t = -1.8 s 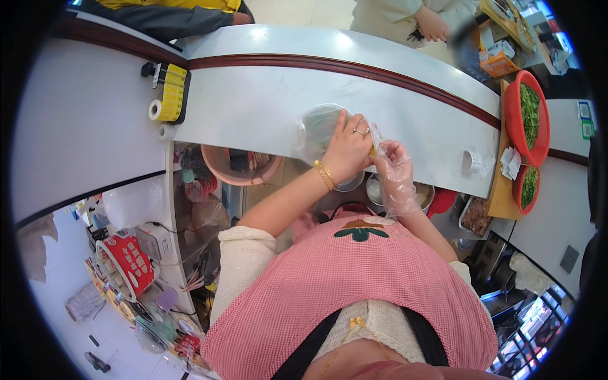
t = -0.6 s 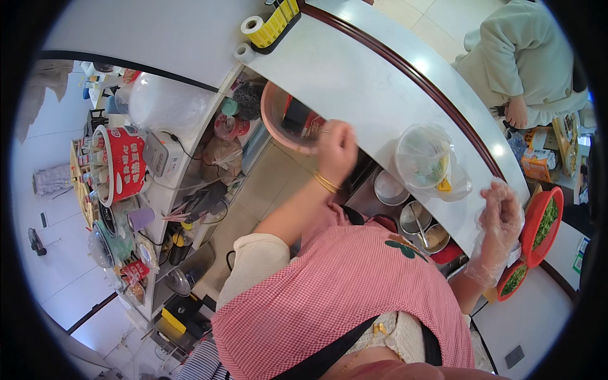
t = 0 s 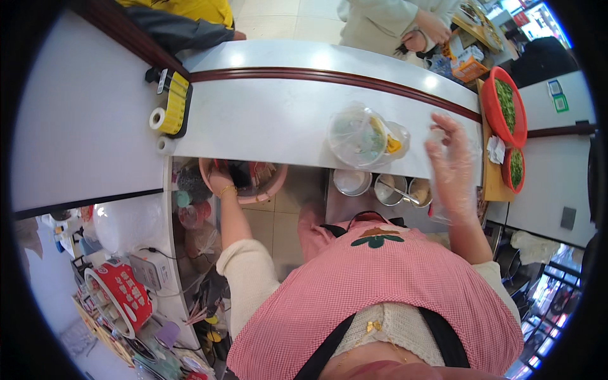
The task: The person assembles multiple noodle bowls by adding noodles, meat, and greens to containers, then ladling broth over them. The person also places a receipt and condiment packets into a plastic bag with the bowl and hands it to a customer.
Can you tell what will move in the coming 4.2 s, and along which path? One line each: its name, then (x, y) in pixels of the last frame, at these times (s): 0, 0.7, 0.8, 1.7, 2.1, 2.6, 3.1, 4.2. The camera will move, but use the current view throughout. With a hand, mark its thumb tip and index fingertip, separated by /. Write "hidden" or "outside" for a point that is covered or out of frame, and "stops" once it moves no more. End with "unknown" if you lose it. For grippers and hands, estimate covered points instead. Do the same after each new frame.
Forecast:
lidded bowl in clear plastic bag: (361, 137) (371, 141) (369, 137) (411, 139) (411, 139) (411, 139) hidden hidden
wrapped disposable chopsticks: hidden (383, 132) (373, 128) (421, 151) (421, 151) (421, 151) hidden hidden
flat white paper receipt: (477, 156) (477, 156) (477, 156) (473, 148) (491, 132) (500, 156) stops
curled white paper receipt: (464, 154) (464, 154) (464, 154) (464, 154) (464, 154) hidden hidden (484, 204)
left hand: (220, 163)/(218, 164) (353, 139)/(354, 130) (342, 141)/(342, 132) (462, 151)/(466, 140) (480, 142)/(482, 130) (484, 152)/(487, 137) (418, 211)/(419, 197) (471, 213)/(480, 196)
right hand: (428, 142)/(436, 119) (398, 109)/(403, 95) (399, 107)/(404, 94) (465, 214)/(465, 211) (486, 220)/(485, 216) (490, 229)/(488, 226) (477, 215)/(475, 211) (491, 199)/(484, 198)

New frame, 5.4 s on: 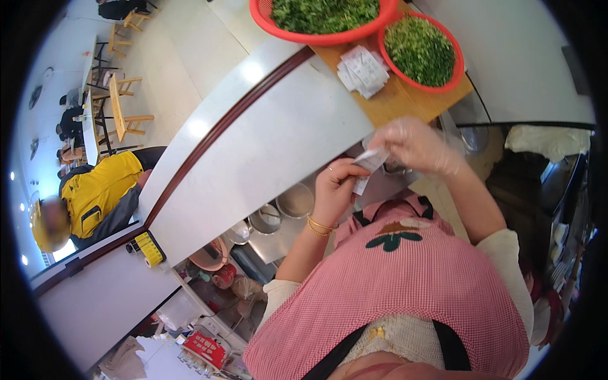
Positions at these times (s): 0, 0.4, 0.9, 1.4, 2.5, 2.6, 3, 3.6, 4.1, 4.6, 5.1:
curled white paper receipt: (369, 166) (319, 104) (331, 98) stops
clear plastic bowl of noodles: hidden hidden hidden (564, 238) (537, 199) (529, 209) (415, 226) (402, 201) (407, 184) (414, 190) (406, 194)
handful of meat slices: hidden hidden hidden hidden hidden hidden hidden (425, 131) (420, 159) (403, 176) (393, 167)
left hand: (354, 175)/(364, 172) (323, 124)/(318, 108) (330, 104)/(327, 91) (504, 194)/(513, 191) (515, 216)/(504, 194) (504, 211)/(489, 190) (392, 230)/(379, 214) (392, 211)/(377, 193) (392, 189)/(378, 174) (393, 195)/(382, 170) (384, 200)/(371, 167)
right hand: (381, 145)/(378, 145) (409, 138)/(402, 136) (485, 191)/(481, 185) (517, 214)/(516, 211) (531, 199)/(526, 194) (517, 200)/(511, 198) (421, 142)/(420, 123) (419, 128)/(421, 128) (421, 153)/(419, 153) (428, 180)/(412, 161) (440, 157)/(434, 150)

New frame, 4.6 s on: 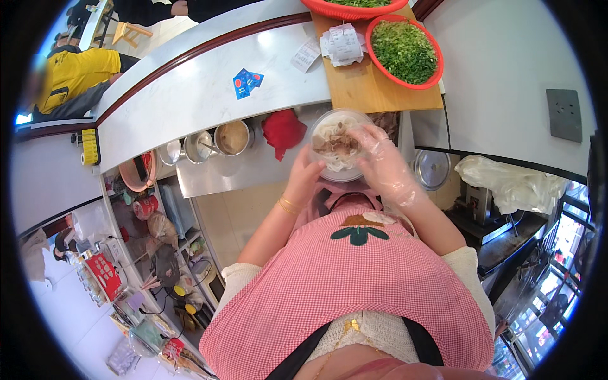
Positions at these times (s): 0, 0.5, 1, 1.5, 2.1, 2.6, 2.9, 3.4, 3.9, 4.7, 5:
clear plastic bowl of noodles: (342, 145) (331, 139) (335, 99) (321, 53) (266, 70) (259, 66) (270, 59) (270, 64) (263, 59) (280, 37) (300, 16)
handful of meat slices: (339, 142) (333, 134) (330, 107) (321, 83) (291, 91) (283, 83) (281, 79) (276, 73) (300, 88) (305, 71) (318, 59)
handful of chopped greens: hidden hidden hidden hidden hidden hidden hidden hidden hidden (351, 14) outside
left hand: (324, 161)/(324, 138) (312, 158)/(314, 129) (309, 137)/(303, 110) (308, 106)/(300, 85) (277, 115)/(276, 93) (276, 111)/(272, 91) (291, 105)/(277, 86) (287, 106)/(280, 87) (276, 108)/(278, 87) (277, 90)/(281, 77) (290, 75)/(292, 60)
right hand: (363, 158)/(353, 131) (381, 133)/(376, 123) outside (329, 54)/(326, 49) (321, 66)/(313, 59) (301, 66)/(294, 59) (295, 84)/(281, 74) (288, 67)/(283, 62) (329, 98)/(328, 95) (351, 23)/(349, 11) (349, 0)/(349, 0)

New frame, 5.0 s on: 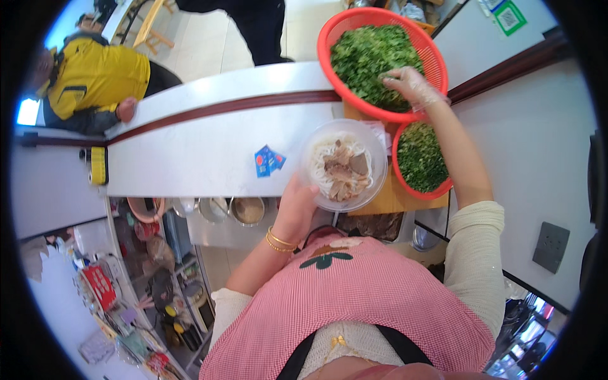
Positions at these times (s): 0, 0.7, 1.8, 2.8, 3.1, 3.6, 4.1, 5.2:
clear plastic bowl of noodles: (343, 165) (354, 158) (223, 259) (204, 244) (201, 235) (226, 238) (228, 238) (216, 232)
handful of meat slices: (344, 169) (374, 173) (217, 259) (200, 245) (197, 237) (222, 238) (233, 236) (223, 230)
handful of chopped greens: (387, 80) (353, 183) (223, 261) (205, 245) (201, 236) (227, 238) (230, 240) (217, 233)
long metal spoon: (219, 207) (219, 207) (232, 200) (209, 211) (220, 220) (257, 218) (259, 220) (231, 231)
left hand: (316, 187)/(318, 160) (324, 178)/(330, 165) (214, 274)/(215, 261) (201, 260)/(201, 252) (198, 251)/(197, 243) (215, 252)/(215, 240) (216, 252)/(218, 241) (205, 246)/(206, 235)
right hand: (383, 82)/(382, 79) (357, 153)/(356, 154) (249, 201)/(250, 197) (213, 211)/(215, 209) (245, 230)/(243, 222) (270, 229)/(270, 223) (272, 230)/(273, 224) (256, 245)/(256, 239)

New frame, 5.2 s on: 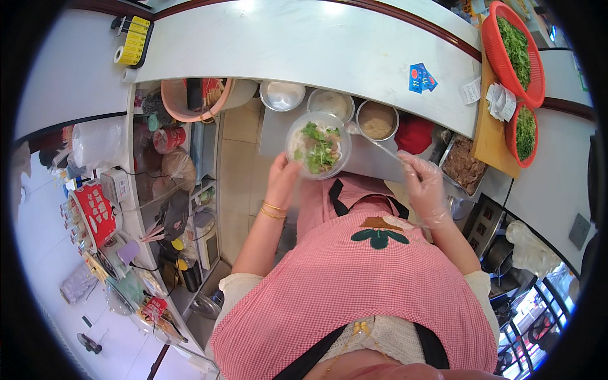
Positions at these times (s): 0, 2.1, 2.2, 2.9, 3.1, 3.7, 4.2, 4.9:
clear plastic bowl of noodles: (318, 145) (411, 118) (409, 121) (461, 218) (469, 251) (488, 286) (488, 289) (495, 252)
handful of chopped greens: (319, 147) (408, 117) (407, 119) (460, 217) (468, 251) (488, 285) (488, 288) (495, 251)
long metal spoon: (377, 144) (336, 116) (336, 116) hidden hidden hidden hidden hidden
small blue cards: (422, 78) (195, 101) (192, 100) hidden hidden hidden hidden hidden
left hand: (298, 162)/(298, 148) (191, 108)/(198, 104) (187, 107)/(194, 102) (452, 194)/(455, 193) (465, 235)/(459, 235) (489, 277)/(486, 276) (492, 285)/(491, 281) (501, 250)/(497, 239)
right hand: (408, 166)/(401, 160) (446, 130)/(425, 108) (444, 132)/(424, 110) (467, 239)/(469, 223) (468, 272)/(469, 260) (483, 302)/(482, 293) (484, 308)/(482, 302) (476, 241)/(475, 240)

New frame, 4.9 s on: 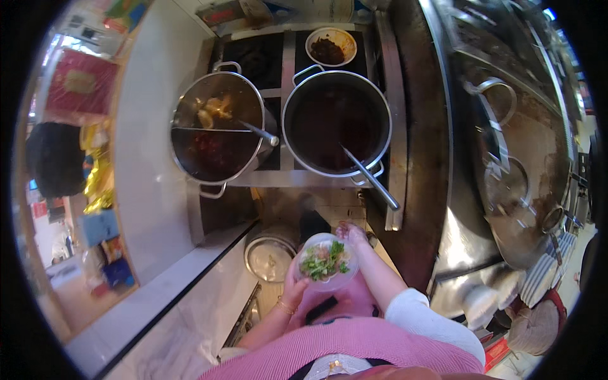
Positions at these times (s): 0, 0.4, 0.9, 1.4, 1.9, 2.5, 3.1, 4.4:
clear plastic bowl of noodles: (326, 262) (307, 249) (309, 256) (309, 258) (312, 261) (307, 260) (309, 262) (295, 277)
handful of chopped greens: (325, 262) (305, 250) (307, 258) (307, 261) (311, 264) (305, 261) (306, 264) (298, 277)
left hand: (307, 277)/(301, 251) (293, 261)/(287, 245) (296, 267)/(292, 254) (295, 272)/(292, 259) (297, 277)/(295, 260) (294, 273)/(286, 256) (295, 277)/(288, 259) (274, 302)/(280, 265)
right hand: (345, 219)/(342, 223) (355, 191)/(351, 190) (360, 192)/(355, 190) (352, 188)/(352, 187) (355, 188)/(352, 185) (351, 189)/(355, 186) (351, 186)/(351, 184) (364, 322)/(356, 319)

